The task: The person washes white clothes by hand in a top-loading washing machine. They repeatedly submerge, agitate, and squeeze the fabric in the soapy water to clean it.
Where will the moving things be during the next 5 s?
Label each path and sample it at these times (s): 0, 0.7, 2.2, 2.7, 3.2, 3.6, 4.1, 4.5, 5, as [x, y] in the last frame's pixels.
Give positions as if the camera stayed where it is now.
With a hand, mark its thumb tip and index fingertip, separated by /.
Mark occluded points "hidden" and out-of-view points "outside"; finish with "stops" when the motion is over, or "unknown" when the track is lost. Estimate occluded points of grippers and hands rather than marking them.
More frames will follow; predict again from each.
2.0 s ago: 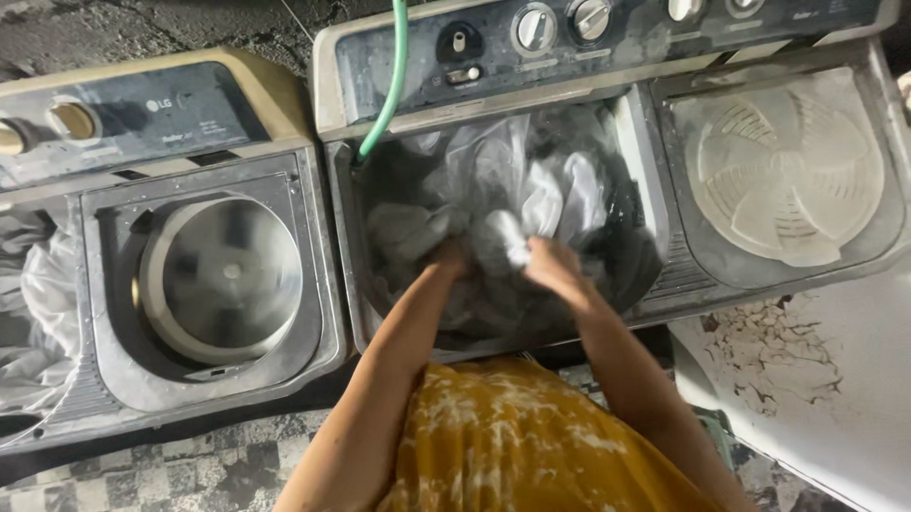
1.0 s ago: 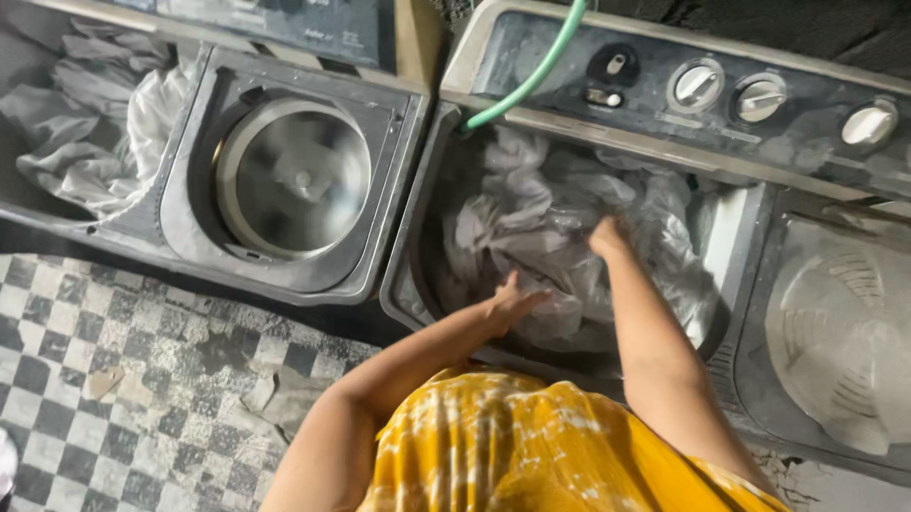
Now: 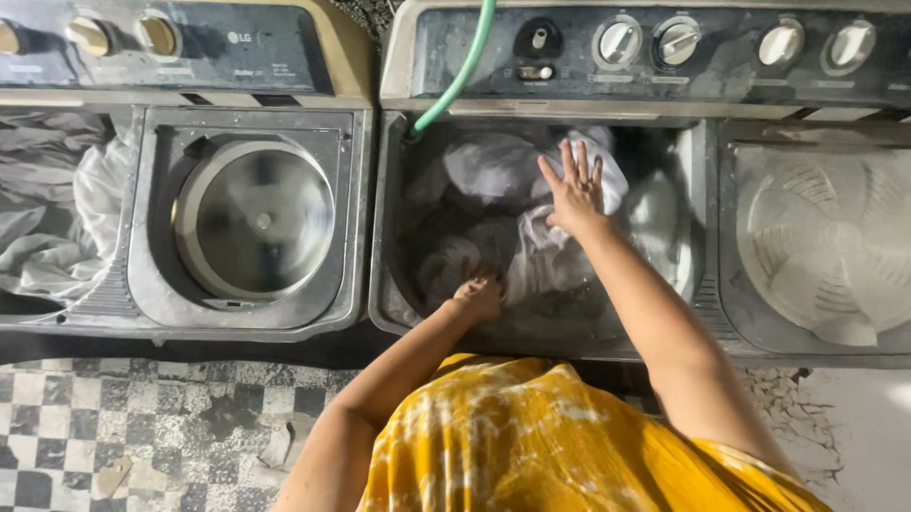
wet white clothes: [524, 213] [522, 230] [534, 225] [526, 232] [539, 235] [540, 229] [526, 215] [526, 222] [543, 228]
left hand: [495, 303]/[502, 283] [478, 272]/[457, 247] [488, 285]/[453, 250] [503, 274]/[489, 264] [497, 281]/[504, 222] [473, 222]/[459, 194] [482, 276]/[479, 278] [526, 298]/[517, 299] [478, 208]/[491, 178]
right hand: [551, 220]/[543, 161] [519, 264]/[532, 261] [504, 215]/[511, 202] [546, 294]/[552, 289] [563, 243]/[609, 210] [492, 260]/[540, 243] [505, 213]/[529, 211] [539, 240]/[542, 235] [573, 282]/[595, 267]

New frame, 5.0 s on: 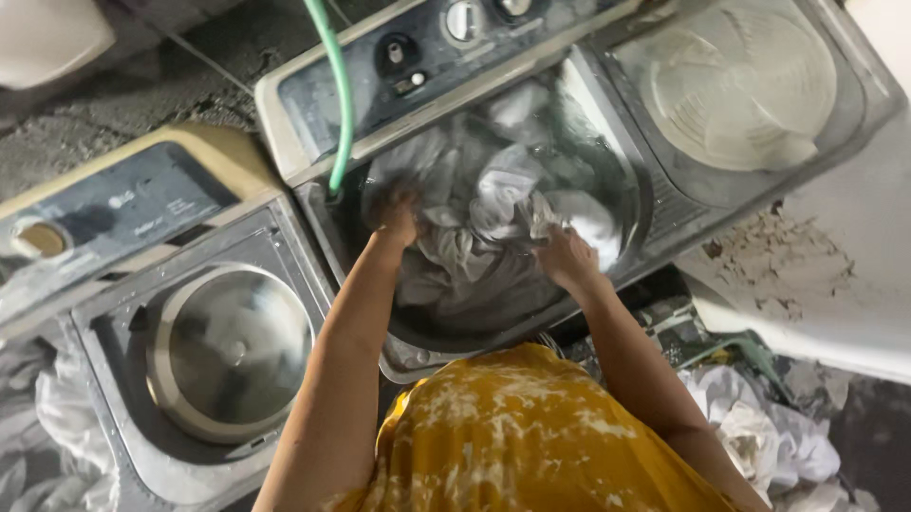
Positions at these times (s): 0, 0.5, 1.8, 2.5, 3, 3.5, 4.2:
left hand: [422, 226]/[418, 194] [525, 302]/[517, 299] [556, 288]/[552, 276] [477, 276]/[467, 276] [483, 259]/[474, 248] [427, 259]/[413, 250] [464, 302]/[435, 283]
right hand: [536, 247]/[548, 224] [515, 217]/[524, 205] [528, 232]/[534, 193] [528, 239]/[521, 219] [501, 236]/[506, 199] [476, 201]/[463, 183] [510, 273]/[504, 270]

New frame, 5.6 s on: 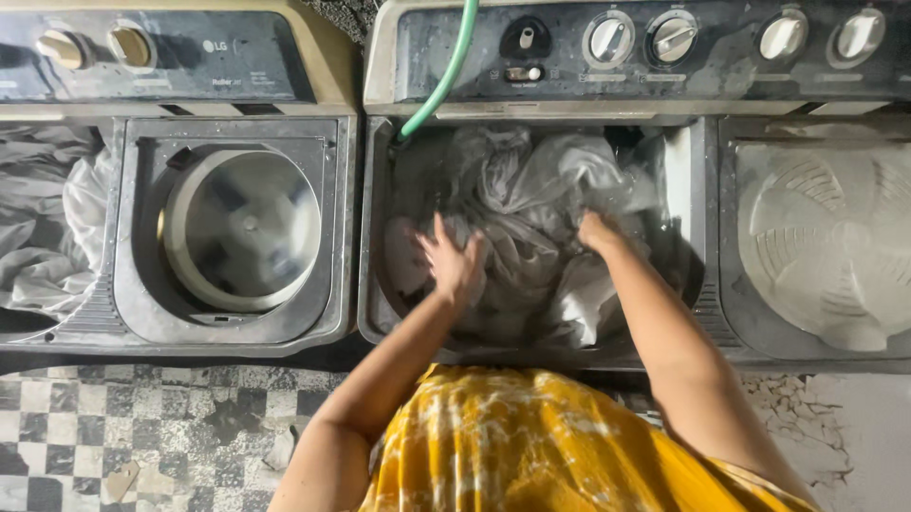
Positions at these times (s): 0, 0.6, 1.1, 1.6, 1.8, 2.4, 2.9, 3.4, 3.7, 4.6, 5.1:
wet white clothes: [527, 230] [539, 223] [532, 239] [531, 216] [530, 222] [531, 227] [513, 228] [544, 234] [527, 229] [543, 216] [538, 213]
left hand: [480, 242]/[437, 219] [491, 230]/[467, 203] [523, 270]/[507, 230] [511, 252]/[495, 226] [481, 234]/[465, 211] [480, 269]/[447, 244] [494, 278]/[457, 256] [479, 206]/[465, 179] [478, 257]/[451, 231] [509, 255]/[486, 233] [512, 238]/[514, 221]
right hand: [577, 234]/[584, 215] [503, 296]/[512, 276] [588, 222]/[584, 204] [522, 313]/[508, 307] [519, 254]/[504, 240] [507, 237]/[512, 231] [521, 306]/[516, 285] [486, 262]/[484, 207] [484, 225]/[490, 206] [543, 266]/[549, 235] [553, 246]/[558, 228]

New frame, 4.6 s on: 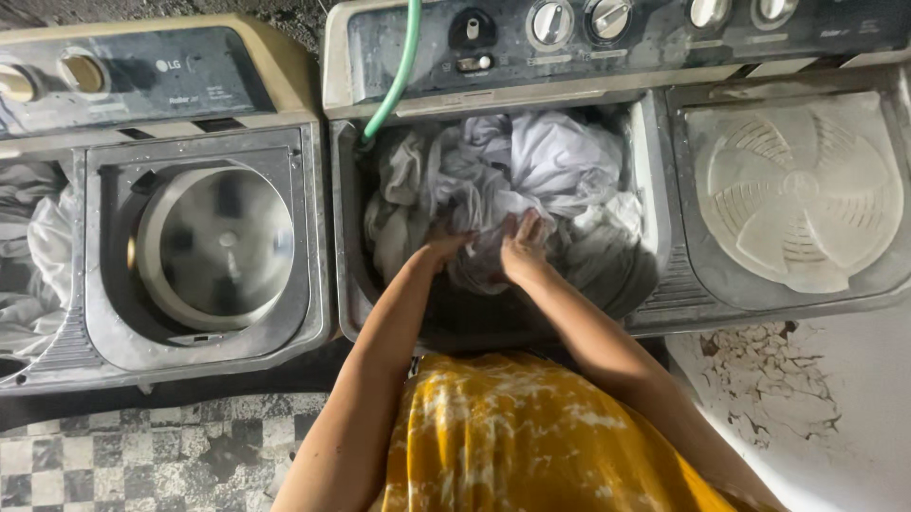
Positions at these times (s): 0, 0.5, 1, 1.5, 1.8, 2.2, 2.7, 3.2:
wet white clothes: [505, 199] [501, 197] [499, 203] [498, 211] [500, 203] [505, 211] [494, 212] [467, 225]
left hand: [478, 240]/[455, 223] [478, 222]/[478, 207] [420, 223]/[409, 198] [495, 294]/[486, 297] [539, 280]/[533, 283] [438, 218]/[435, 194] [512, 305]/[508, 291] [425, 272]/[421, 248]
right hand: [510, 246]/[513, 216] [519, 228]/[523, 211] [531, 258]/[540, 229] [490, 197]/[527, 196] [505, 207]/[522, 181] [519, 252]/[545, 247] [529, 207]/[537, 164] [483, 235]/[492, 209]

